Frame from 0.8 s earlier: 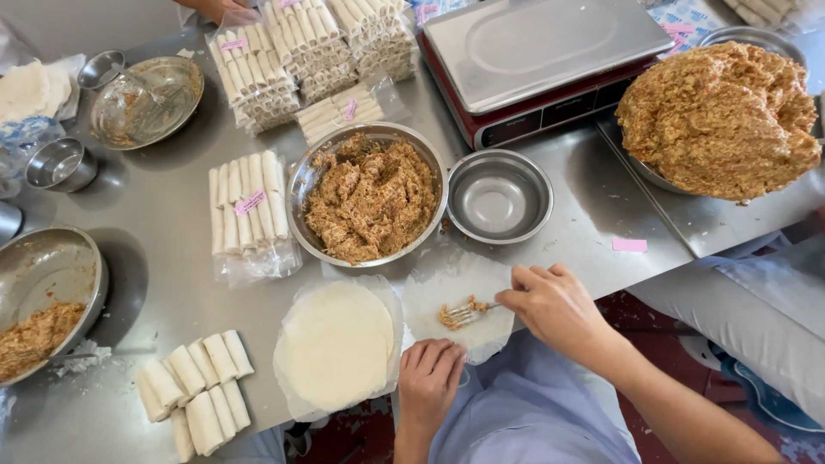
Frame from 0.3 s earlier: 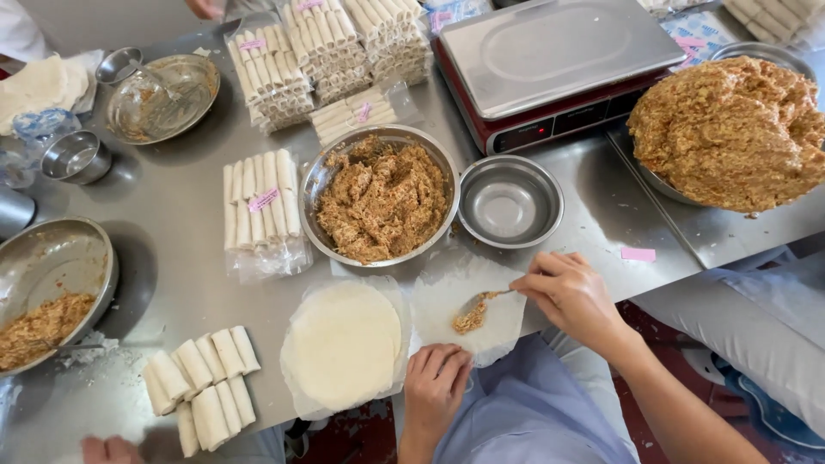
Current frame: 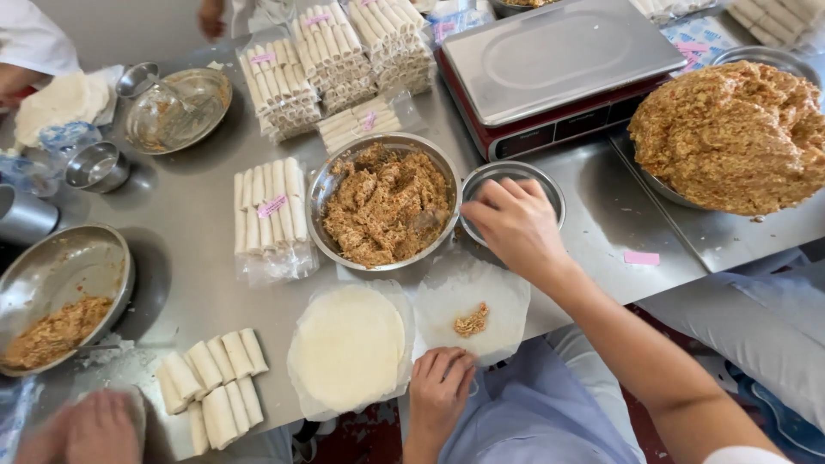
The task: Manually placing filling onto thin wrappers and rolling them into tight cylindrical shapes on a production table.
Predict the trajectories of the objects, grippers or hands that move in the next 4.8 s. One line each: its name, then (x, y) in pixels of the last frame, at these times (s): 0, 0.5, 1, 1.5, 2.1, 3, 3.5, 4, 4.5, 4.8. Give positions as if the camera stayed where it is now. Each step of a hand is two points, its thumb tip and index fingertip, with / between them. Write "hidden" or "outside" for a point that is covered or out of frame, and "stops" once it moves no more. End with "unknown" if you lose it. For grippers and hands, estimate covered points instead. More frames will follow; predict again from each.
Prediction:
metal fork: (445, 214) (442, 231) (508, 296) (438, 228) (446, 235) stops
left hand: (473, 365)/(472, 359) (462, 362)/(470, 357) (463, 362)/(469, 357) (472, 358)/(471, 359) (459, 307)/(451, 308) (478, 333)/(470, 327) (476, 328)/(464, 316) (465, 347)/(448, 315) (461, 345)/(458, 316) (477, 357)/(480, 342)
right hand: (473, 204)/(465, 215) (462, 220)/(459, 223) (542, 290)/(534, 287) (482, 231)/(459, 222) (481, 318)/(483, 310) (482, 333)/(481, 323) (473, 330)/(478, 322) (493, 330)/(492, 296) (500, 318)/(491, 290) (483, 323)/(462, 307)

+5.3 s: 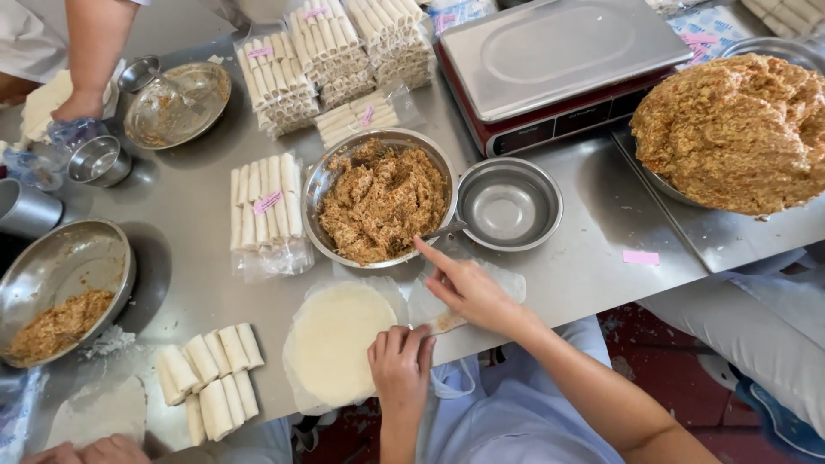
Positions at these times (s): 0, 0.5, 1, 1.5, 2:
thin spring roll wrapper: (458, 313) (476, 308) (462, 306) (465, 305) (459, 298)
left hand: (434, 337)/(430, 329) (451, 330)/(455, 326) (469, 327)/(459, 318) (465, 322)/(459, 313) (466, 306)/(454, 289)
right hand: (429, 283)/(413, 238) (509, 317)/(498, 302) (475, 324)/(470, 307) (471, 317)/(469, 306) (460, 301)/(463, 296)

